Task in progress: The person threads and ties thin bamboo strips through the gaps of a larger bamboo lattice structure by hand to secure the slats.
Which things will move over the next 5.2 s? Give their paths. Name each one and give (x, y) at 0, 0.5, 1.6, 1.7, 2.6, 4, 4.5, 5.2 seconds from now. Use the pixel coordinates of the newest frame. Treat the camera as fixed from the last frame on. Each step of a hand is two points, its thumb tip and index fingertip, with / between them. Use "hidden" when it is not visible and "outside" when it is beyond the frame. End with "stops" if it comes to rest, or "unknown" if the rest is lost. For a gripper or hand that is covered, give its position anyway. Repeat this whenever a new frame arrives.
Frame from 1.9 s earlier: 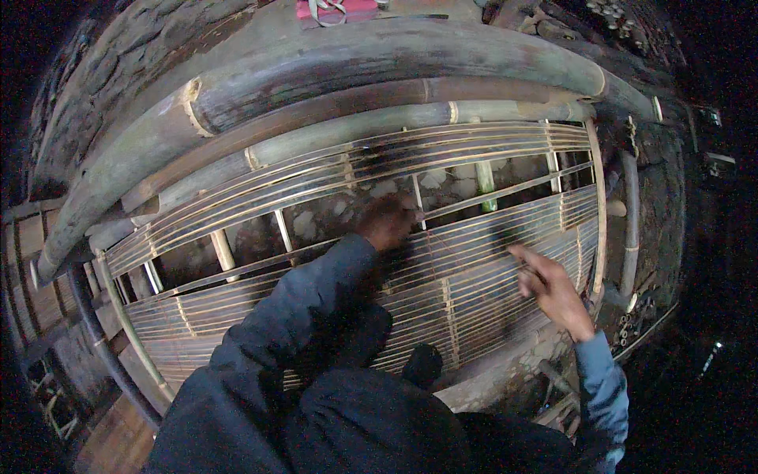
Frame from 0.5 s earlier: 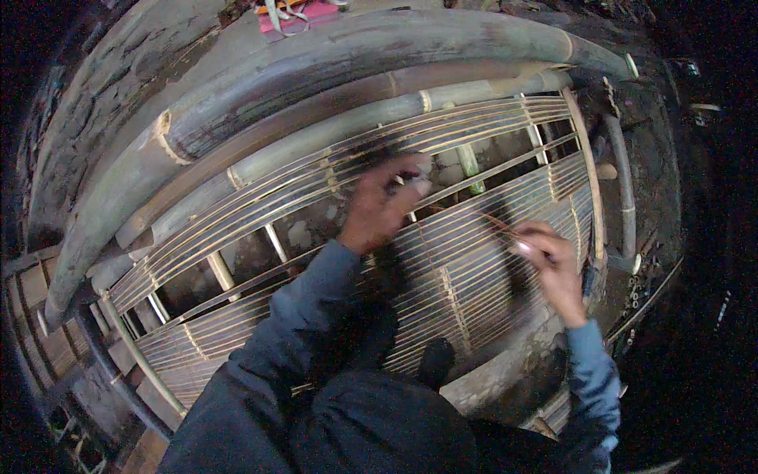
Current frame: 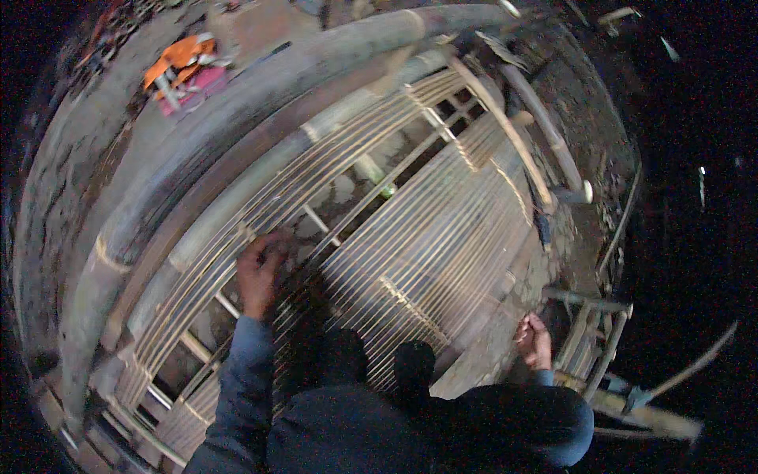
thin reddish-brown binding strip: hidden hidden (570, 195) (567, 196) (479, 140) (441, 136) (454, 144) (568, 164)
left hand: (281, 250)/(284, 238) (364, 210)/(372, 205) (509, 175)/(496, 173) (509, 177)/(496, 178) (449, 155)/(439, 160) (441, 146)/(429, 145) (450, 146)/(445, 143) (465, 145)/(457, 132)
right hand: (530, 318)/(526, 322) (526, 308)/(530, 300) (619, 199)/(616, 199) (619, 199)/(616, 201) (503, 144)/(497, 144) (448, 138)/(444, 132) (460, 145)/(450, 144) (635, 166)/(633, 167)

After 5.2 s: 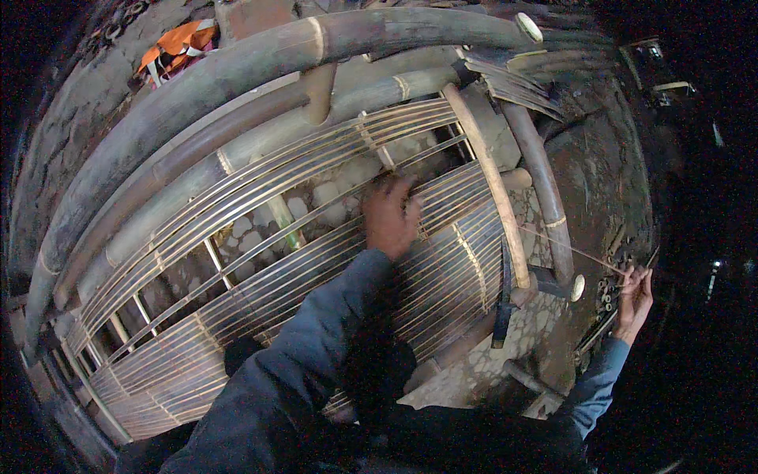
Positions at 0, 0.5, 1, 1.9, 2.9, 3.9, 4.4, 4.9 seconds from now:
thin reddish-brown binding strip: (563, 245) (563, 299) (553, 292) (417, 172) (444, 178) (543, 279) (544, 273) (476, 205)
long thin bamboo slat: (272, 238) (272, 238) (276, 261) (277, 252) (277, 252) (277, 252) hidden hidden
long thin bamboo slat: hidden hidden hidden hidden hidden (259, 206) (265, 248) (265, 248)
left hand: (416, 199)/(411, 179) (460, 228)/(455, 221) (389, 204)/(388, 196) (394, 189)/(386, 186) (391, 192)/(390, 187) (375, 185)/(358, 152) (380, 203)/(373, 183) (382, 189)/(380, 185)
right hand: (648, 271)/(644, 272) (632, 310)/(625, 315) (630, 301)/(623, 303) (431, 174)/(429, 166) (509, 166)/(503, 169) (609, 281)/(600, 283) (605, 270)/(595, 268) (542, 234)/(534, 212)

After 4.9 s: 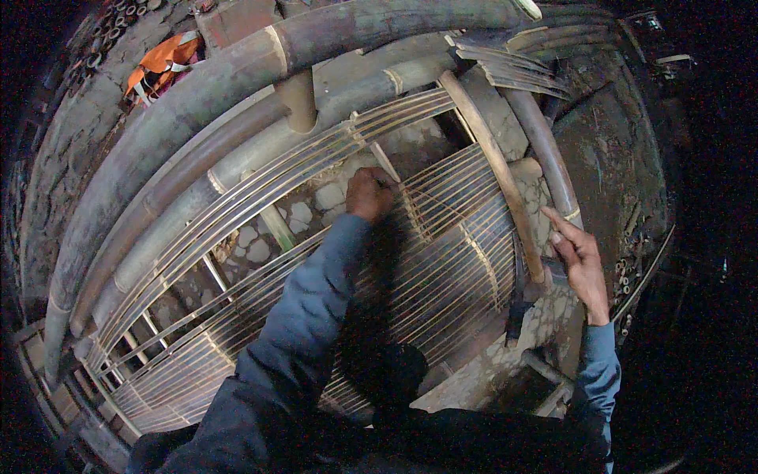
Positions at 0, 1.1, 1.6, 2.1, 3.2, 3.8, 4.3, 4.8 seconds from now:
thin reddish-brown binding strip: (486, 207) (412, 177) (425, 180) (547, 252) (544, 266) (523, 247) (505, 229) (445, 191)
long thin bamboo slat: hidden hidden hidden hidden hidden (263, 203) (279, 232) (271, 255)
left hand: (388, 191)/(386, 187) (391, 184)/(393, 178) (396, 187)/(392, 180) (406, 180)/(403, 170) (171, 353)/(172, 340) (247, 224)/(251, 204) (310, 222)/(315, 205) (384, 194)/(377, 186)
right hand: (556, 238)/(547, 213) (424, 171)/(422, 168) (448, 173)/(443, 172) (631, 252)/(623, 254) (607, 254)/(598, 261) (579, 248)/(569, 258) (554, 241)/(545, 244) (487, 205)/(475, 193)

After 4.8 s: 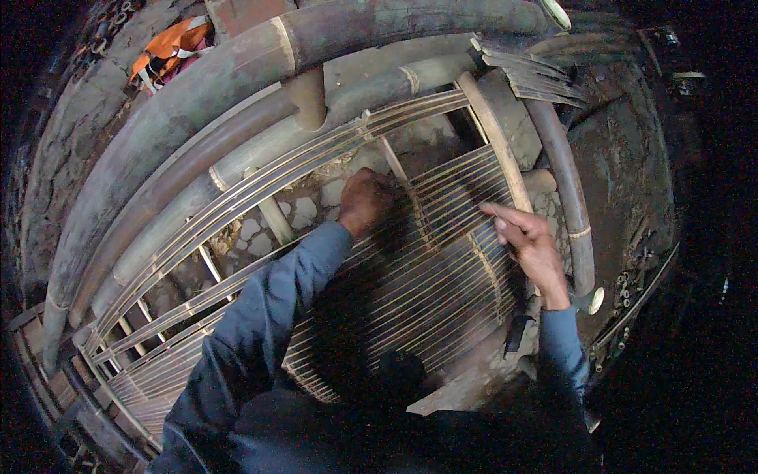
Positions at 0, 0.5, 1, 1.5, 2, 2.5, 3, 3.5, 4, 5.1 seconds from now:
thin reddish-brown binding strip: (456, 201) (409, 157) (407, 171) (415, 178) (554, 219) (556, 268) (555, 277) (543, 267) (449, 188) (403, 161)
long thin bamboo slat: hidden hidden hidden hidden hidden (254, 205) (255, 209) (264, 235) (271, 233) (262, 240)
left hand: (392, 196)/(385, 188) (395, 180)/(389, 176) (399, 181)/(391, 184) (400, 184)/(397, 179) (400, 187)/(398, 178) (376, 183)/(364, 145) (380, 168)/(359, 138) (376, 187)/(374, 179) (400, 184)/(394, 174) (388, 167)/(379, 166)
right hand: (499, 220)/(488, 205) (427, 149)/(430, 147) (420, 163)/(411, 152) (413, 182)/(407, 167) (625, 238)/(623, 235) (618, 270)/(611, 277) (611, 253)/(604, 267) (583, 238)/(574, 254) (487, 194)/(476, 189) (407, 155)/(406, 146)

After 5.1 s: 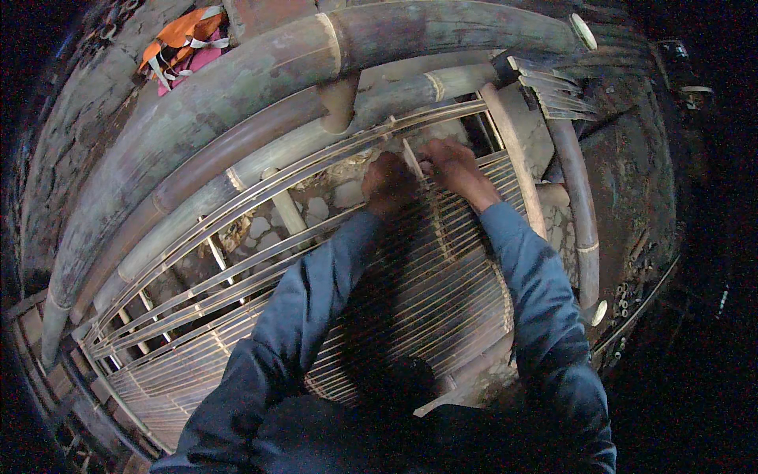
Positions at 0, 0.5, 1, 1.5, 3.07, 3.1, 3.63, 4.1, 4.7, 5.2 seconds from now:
thin reddish-brown binding strip: hidden hidden hidden hidden hidden hidden (382, 425) (411, 419) (277, 377) (297, 363)
thin reddish-brown binding strip: (422, 168) (448, 195) (543, 252) (480, 237) hidden hidden hidden hidden hidden hidden
left hand: (407, 173)/(397, 171) (447, 193)/(453, 192) (379, 340)/(385, 329) (262, 365)/(264, 357) (174, 376)/(171, 364) (180, 372)/(177, 359) (309, 360)/(299, 347) (253, 354)/(245, 332) (116, 364)/(104, 354) (113, 361)/(100, 347)
right hand: (427, 163)/(426, 153) (437, 190)/(429, 183) (620, 276)/(615, 271) (513, 228)/(507, 223) (354, 418)/(362, 414) (354, 417)/(361, 414) (460, 465)/(455, 464) (501, 461)/(487, 458) (307, 420)/(320, 433) (335, 416)/(348, 424)

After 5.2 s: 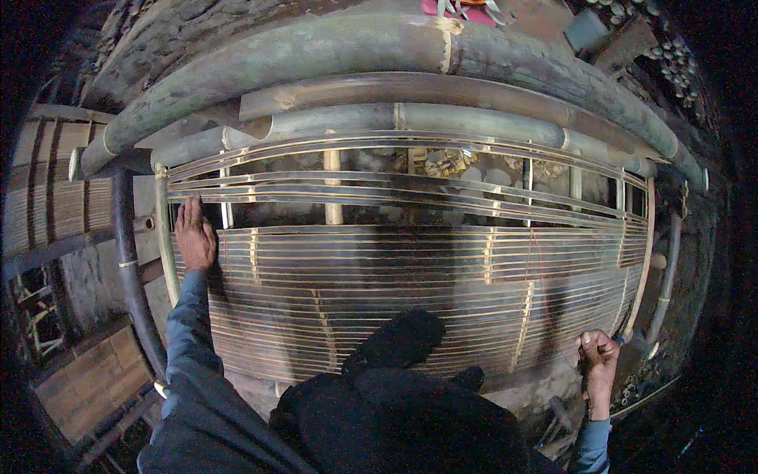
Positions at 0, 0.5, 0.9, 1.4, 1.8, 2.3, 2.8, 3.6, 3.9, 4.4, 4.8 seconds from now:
thin reddish-brown binding strip: (554, 290) (562, 296) (550, 269) (549, 270) (547, 245) (531, 222) (525, 220) (554, 249) (597, 304) (570, 326) (524, 312)
left hand: (202, 220)/(196, 194) (201, 226)/(199, 222) (493, 244)/(499, 225) (512, 218)/(504, 219) (514, 212)/(502, 217) (516, 229)/(515, 232) (515, 225)/(510, 225) (576, 224)/(575, 225) (520, 236)/(524, 222) (553, 287)/(536, 282) (539, 378)/(543, 375)
right hand: (588, 332)/(582, 346) (597, 332)/(590, 342) (570, 329)/(570, 307) (566, 328)/(570, 304) (569, 269)/(570, 268) (542, 219)/(542, 222) (534, 215)/(538, 218) (550, 237)/(547, 235) (632, 326)/(627, 320) (616, 345)/(607, 347) (592, 325)/(598, 319)

